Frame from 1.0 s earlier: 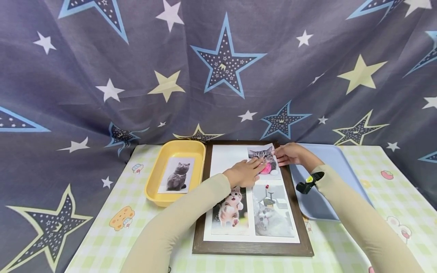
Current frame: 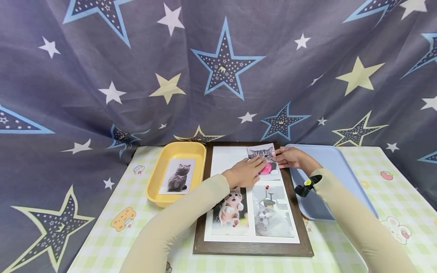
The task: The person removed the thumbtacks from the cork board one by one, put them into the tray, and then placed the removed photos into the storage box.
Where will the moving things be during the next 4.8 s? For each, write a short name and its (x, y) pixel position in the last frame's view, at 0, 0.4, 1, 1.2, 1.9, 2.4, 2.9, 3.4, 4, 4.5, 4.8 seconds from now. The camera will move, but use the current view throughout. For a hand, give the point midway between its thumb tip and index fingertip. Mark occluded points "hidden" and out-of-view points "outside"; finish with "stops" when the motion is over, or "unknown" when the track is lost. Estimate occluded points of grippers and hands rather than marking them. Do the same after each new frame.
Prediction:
photo of tabby cat with pink ball: (263, 161) (263, 161) (263, 159) (263, 157) (260, 155) (257, 151) (248, 150) (235, 151) (215, 154) (205, 158) (201, 159)
left hand: (259, 169) (258, 164) (240, 146) (228, 140) (176, 139) (157, 151) (155, 157) stops
right hand: (266, 156) (266, 156) (265, 156) (265, 154) (263, 148) (261, 144) (252, 142) (240, 143) (219, 145) (209, 148) (206, 150)

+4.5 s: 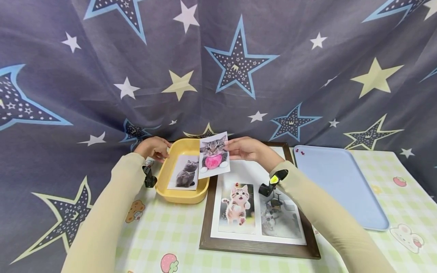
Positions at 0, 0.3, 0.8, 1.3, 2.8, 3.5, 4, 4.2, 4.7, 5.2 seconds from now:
photo of tabby cat with pink ball: (214, 155) (210, 156) (207, 158) (204, 158) (198, 163) (195, 165) stops
right hand: (219, 146) (215, 148) (211, 150) (208, 150) (200, 155) (197, 156) (196, 156) (196, 156) (196, 156) (195, 152)

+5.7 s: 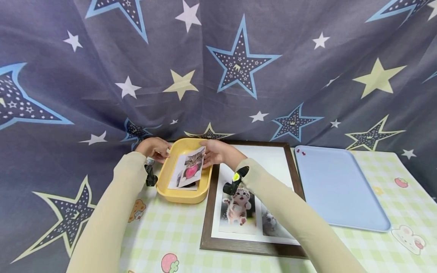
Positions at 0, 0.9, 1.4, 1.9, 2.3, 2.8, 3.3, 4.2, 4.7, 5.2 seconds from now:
photo of tabby cat with pink ball: (191, 167) (188, 169) (187, 169) (187, 169) (187, 169) (187, 170) stops
right hand: (196, 148) (193, 151) (194, 152) (194, 152) (195, 152) (194, 152) (193, 153) (191, 153) (194, 153) (190, 155)

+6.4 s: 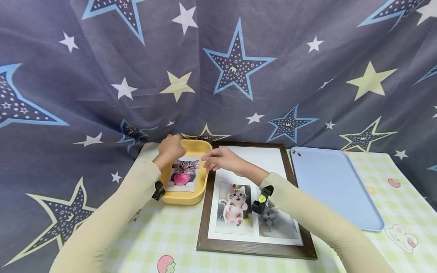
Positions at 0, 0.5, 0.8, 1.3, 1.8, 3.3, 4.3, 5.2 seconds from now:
left hand: (177, 145) (216, 145) (236, 167) (241, 199) (238, 212) stops
right hand: (199, 159) (219, 162) (231, 166) (232, 172) (229, 182) (230, 186) stops

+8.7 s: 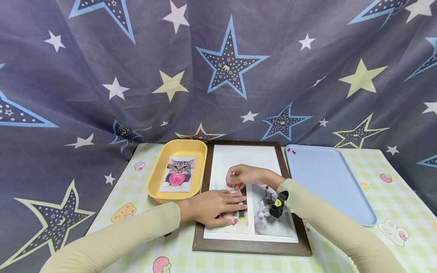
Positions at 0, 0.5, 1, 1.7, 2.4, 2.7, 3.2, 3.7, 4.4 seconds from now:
red thumbtack: (231, 185) (231, 185) (231, 186) (244, 172) (285, 152) (293, 151) (297, 155) stops
right hand: (224, 182) (224, 183) (225, 183) (239, 170) (278, 148) (286, 147) (290, 150) (290, 154) (289, 158)

